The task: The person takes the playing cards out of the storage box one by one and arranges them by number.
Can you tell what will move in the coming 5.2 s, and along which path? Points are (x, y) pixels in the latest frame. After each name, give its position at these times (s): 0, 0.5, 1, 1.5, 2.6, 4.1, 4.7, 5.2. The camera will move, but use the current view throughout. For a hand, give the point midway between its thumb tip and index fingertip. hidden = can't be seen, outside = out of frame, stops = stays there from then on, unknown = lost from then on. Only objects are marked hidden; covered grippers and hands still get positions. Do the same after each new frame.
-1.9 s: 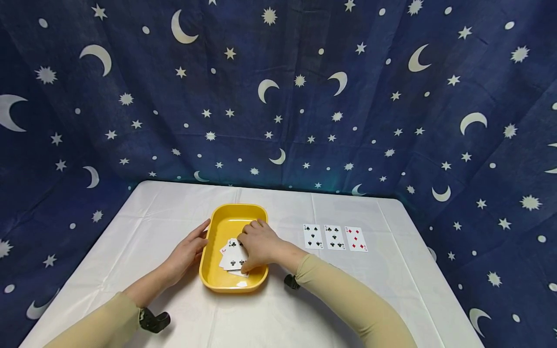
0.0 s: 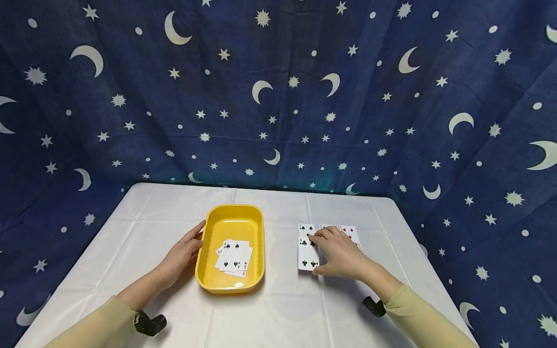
four of clubs card: (309, 254) (314, 268) stops
four of spades card: (234, 256) (234, 256) (234, 256) (234, 256) (234, 256) (232, 255) (233, 254) (242, 236)
right hand: (313, 256) (318, 270) (318, 272) (317, 273) (256, 241) (236, 260) (235, 259) (245, 238)

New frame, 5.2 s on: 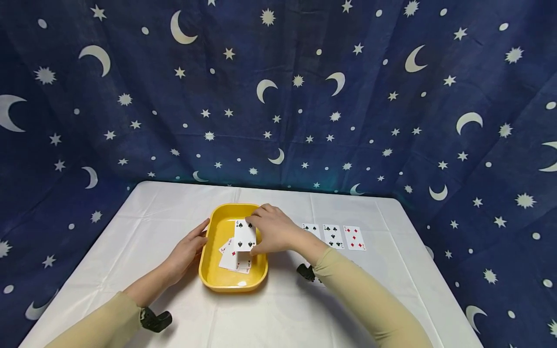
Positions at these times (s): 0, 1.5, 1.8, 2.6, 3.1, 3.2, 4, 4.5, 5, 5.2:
four of spades card: (245, 235) (339, 268) stops
right hand: (249, 238) (344, 270) (347, 274) (346, 269) (314, 239) (304, 235) (243, 246) (239, 257) (238, 262) (238, 263)

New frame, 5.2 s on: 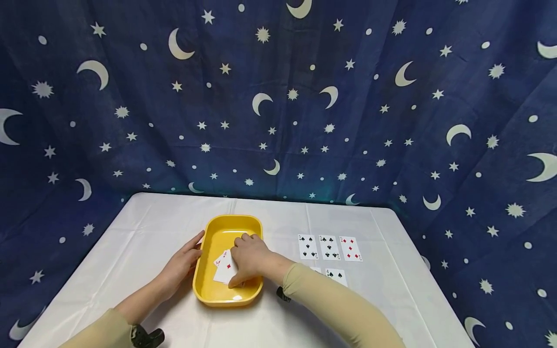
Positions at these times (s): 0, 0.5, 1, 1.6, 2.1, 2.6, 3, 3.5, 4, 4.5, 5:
ace of diamonds card: (229, 266) (229, 266) (238, 246) (291, 247) (309, 289) (316, 320) (316, 325) stops
right hand: (233, 275) (233, 273) (241, 250) (294, 248) (315, 290) (322, 322) (322, 327) (319, 322) (293, 267) (262, 254) (238, 264)

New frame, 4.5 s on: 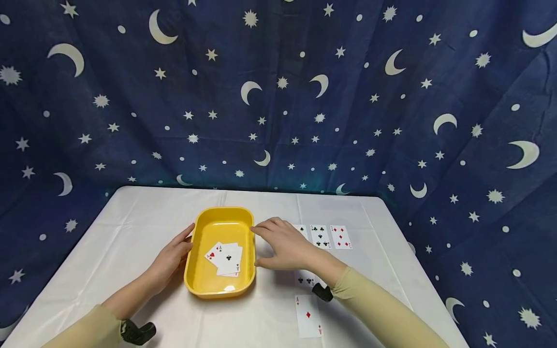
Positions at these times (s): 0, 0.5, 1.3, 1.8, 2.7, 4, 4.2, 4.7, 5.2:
ace of clubs card: (229, 258) (229, 258) (229, 259) (228, 258) (231, 241) (328, 285) (333, 299) (339, 312) (338, 315)
right hand: (254, 246) (230, 257) (232, 263) (232, 263) (233, 243) (332, 287) (338, 301) (343, 315) (343, 317)

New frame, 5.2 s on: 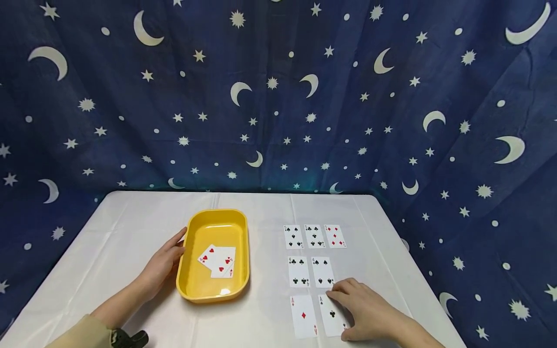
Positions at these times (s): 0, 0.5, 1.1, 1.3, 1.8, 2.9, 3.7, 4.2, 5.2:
four of hearts card: (214, 259) (214, 259) (214, 259) (214, 259) (214, 259) (215, 262) (213, 262) (218, 249) (279, 235)
right hand: (338, 316) (330, 294) (290, 243) (265, 239) (224, 248) (218, 261) (218, 265) (223, 252) (282, 238)

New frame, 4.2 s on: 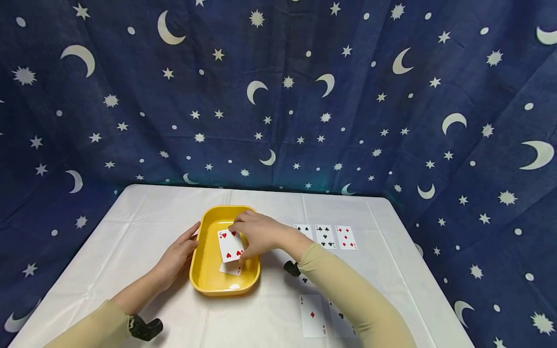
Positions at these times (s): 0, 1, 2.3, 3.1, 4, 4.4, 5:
four of hearts card: (231, 245) (292, 234) (352, 261) (359, 272) stops
right hand: (235, 248) (294, 237) (356, 264) (363, 274) (312, 233) (255, 238) (236, 261)

